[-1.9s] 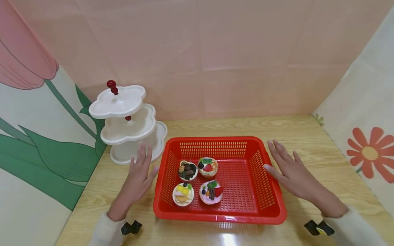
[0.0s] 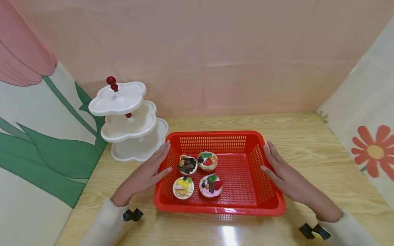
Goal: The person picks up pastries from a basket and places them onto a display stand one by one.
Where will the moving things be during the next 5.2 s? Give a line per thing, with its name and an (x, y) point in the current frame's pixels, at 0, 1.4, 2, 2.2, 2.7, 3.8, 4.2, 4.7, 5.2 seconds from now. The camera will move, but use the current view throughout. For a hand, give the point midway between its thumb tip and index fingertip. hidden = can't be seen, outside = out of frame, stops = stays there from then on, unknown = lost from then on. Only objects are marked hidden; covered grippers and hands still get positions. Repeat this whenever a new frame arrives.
chocolate-topped cupcake: (188, 165) (188, 165) (189, 164) (190, 162) (189, 155) (185, 145) (180, 142) (168, 135) (151, 126)
left hand: (178, 158) (193, 167) (197, 168) (198, 165) (197, 157) (193, 146) (188, 143) (176, 135) (160, 127)

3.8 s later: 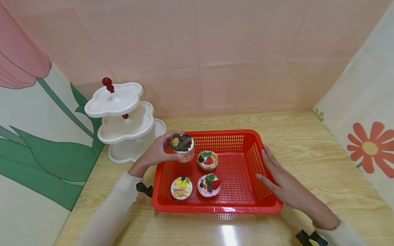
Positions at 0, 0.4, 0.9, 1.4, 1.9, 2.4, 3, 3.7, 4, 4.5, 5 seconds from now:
chocolate-topped cupcake: (183, 146) (178, 143) (165, 135) (148, 127) (131, 123) (115, 116) (98, 104) (85, 94) (86, 90) (88, 92) (93, 93)
left hand: (191, 146) (186, 143) (174, 135) (157, 128) (140, 123) (125, 118) (107, 106) (94, 93) (94, 90) (98, 91) (101, 93)

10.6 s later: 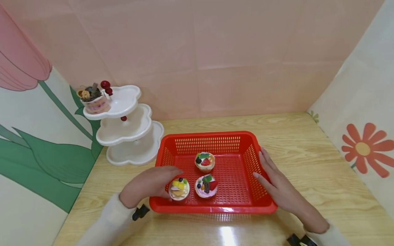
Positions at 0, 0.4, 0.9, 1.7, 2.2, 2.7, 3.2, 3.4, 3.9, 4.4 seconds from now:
cream cupcake with yellow fruit: (179, 189) (179, 189) (180, 188) (185, 182) (183, 176) (178, 169) (174, 160) (167, 153) (153, 138) (138, 122)
left hand: (185, 187) (184, 190) (186, 191) (192, 184) (190, 177) (184, 169) (180, 160) (173, 154) (160, 139) (145, 121)

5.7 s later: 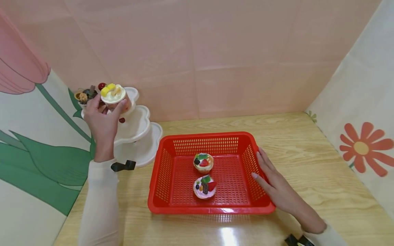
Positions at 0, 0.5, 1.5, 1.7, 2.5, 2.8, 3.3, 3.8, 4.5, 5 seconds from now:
left hand: (122, 95) (124, 93) (123, 94) (124, 94) (120, 95) (118, 96) (119, 100) (126, 110) (140, 123) (156, 133)

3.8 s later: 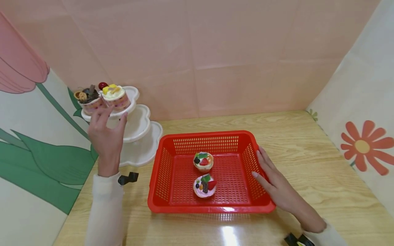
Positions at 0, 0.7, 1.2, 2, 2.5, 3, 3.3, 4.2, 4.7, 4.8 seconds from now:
left hand: (126, 109) (141, 122) (156, 132) (183, 149) (193, 160) (201, 174) (205, 181) (211, 188) (213, 186) (214, 186)

